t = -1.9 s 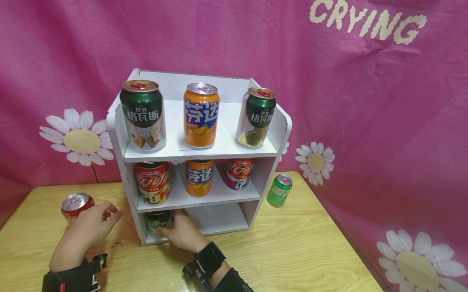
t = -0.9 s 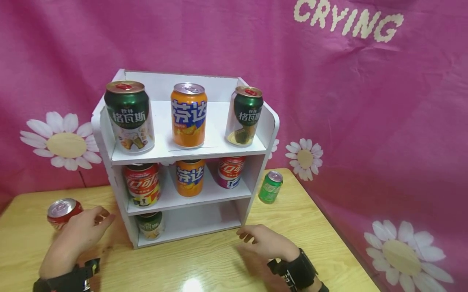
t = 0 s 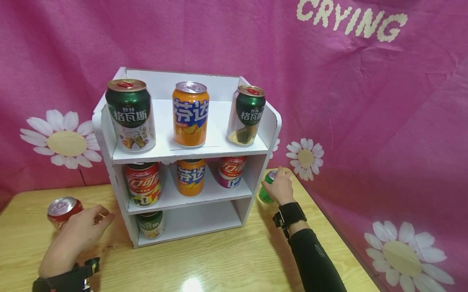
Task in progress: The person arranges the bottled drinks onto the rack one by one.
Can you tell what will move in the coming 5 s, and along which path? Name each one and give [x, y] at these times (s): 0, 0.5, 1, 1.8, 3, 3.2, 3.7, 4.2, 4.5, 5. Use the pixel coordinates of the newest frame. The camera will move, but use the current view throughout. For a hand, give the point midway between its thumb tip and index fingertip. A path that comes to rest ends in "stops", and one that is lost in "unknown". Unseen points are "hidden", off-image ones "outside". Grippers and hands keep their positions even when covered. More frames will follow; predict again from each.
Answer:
green Sprite can: [268, 187] [267, 188] [267, 192] [273, 217] [208, 226] [204, 225] [197, 222] [194, 221] stops
right hand: [273, 173] [270, 175] [269, 181] [272, 203] [203, 220] [200, 219] [196, 217] [193, 208] stops

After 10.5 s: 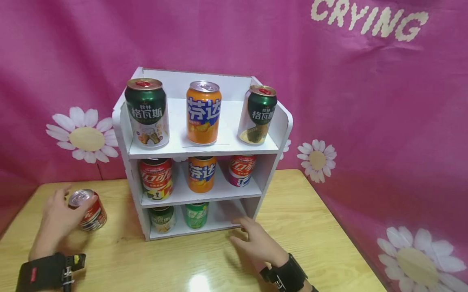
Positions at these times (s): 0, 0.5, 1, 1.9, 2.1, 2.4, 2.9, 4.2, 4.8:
red Coca-Cola can: [89, 210] [90, 207] [89, 209] [89, 209] [84, 207] [84, 203] [84, 204] [190, 235] [236, 236]
left hand: [91, 189] [97, 189] [99, 191] [96, 194] [91, 192] [91, 188] [98, 186] [205, 221] [245, 225]
right hand: [233, 227] [240, 236] [251, 233] [255, 226] [254, 226] [255, 226] [257, 225] [265, 221] [266, 221]

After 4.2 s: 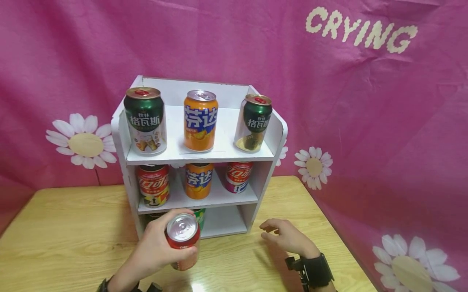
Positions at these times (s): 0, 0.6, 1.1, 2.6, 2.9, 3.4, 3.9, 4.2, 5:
red Coca-Cola can: [184, 239] [230, 241] [234, 227] [230, 215] stops
left hand: [200, 227] [241, 231] [242, 217] [234, 209] stops

